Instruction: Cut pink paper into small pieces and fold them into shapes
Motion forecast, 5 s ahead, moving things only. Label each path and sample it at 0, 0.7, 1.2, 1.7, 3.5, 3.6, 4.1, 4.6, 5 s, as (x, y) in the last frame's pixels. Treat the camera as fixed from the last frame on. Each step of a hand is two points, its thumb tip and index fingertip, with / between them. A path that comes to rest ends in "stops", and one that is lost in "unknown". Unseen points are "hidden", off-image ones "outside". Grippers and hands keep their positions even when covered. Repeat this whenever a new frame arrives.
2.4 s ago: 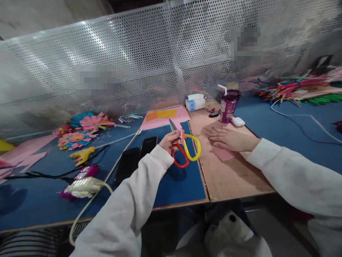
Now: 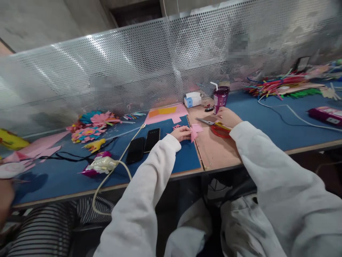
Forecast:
folded pink paper piece: (193, 134) (187, 130) (178, 124) stops
left hand: (194, 133)/(189, 132) (188, 126)/(184, 127) (177, 123)/(172, 121) (182, 128)/(177, 120) (175, 125)/(174, 123) stops

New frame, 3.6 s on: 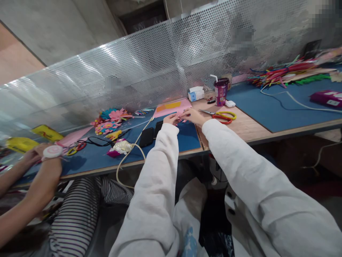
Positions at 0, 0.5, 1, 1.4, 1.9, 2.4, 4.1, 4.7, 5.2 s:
right hand: (180, 118)/(180, 119) (180, 120)/(179, 118) (179, 115)/(181, 116) (181, 114)/(184, 114) (180, 114)/(184, 114) (183, 111)/(184, 113) (183, 113)/(183, 114) (182, 112)/(182, 113) (182, 115)/(181, 112)

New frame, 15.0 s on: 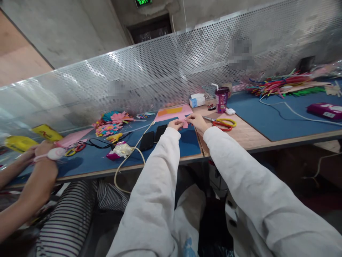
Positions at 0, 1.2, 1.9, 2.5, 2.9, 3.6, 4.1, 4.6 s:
left hand: (186, 123)/(183, 123) (183, 121)/(181, 121) (180, 118)/(178, 119) (180, 119)/(179, 120) (182, 119)/(180, 121) stops

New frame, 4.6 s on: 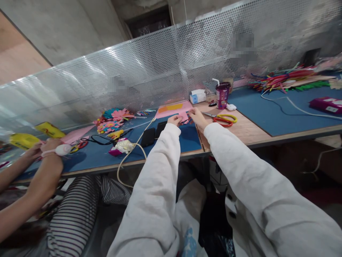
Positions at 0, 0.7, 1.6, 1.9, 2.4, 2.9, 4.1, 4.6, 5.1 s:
left hand: (184, 117)/(182, 117) (181, 110)/(182, 115) (183, 115)/(181, 117) stops
right hand: (189, 115)/(187, 112) (183, 115)/(185, 116) (183, 115)/(185, 114) (182, 116)/(185, 116) (181, 117)/(186, 120) (181, 117)/(186, 121) (182, 116)/(185, 121) (182, 117)/(185, 121) (182, 119)/(185, 121)

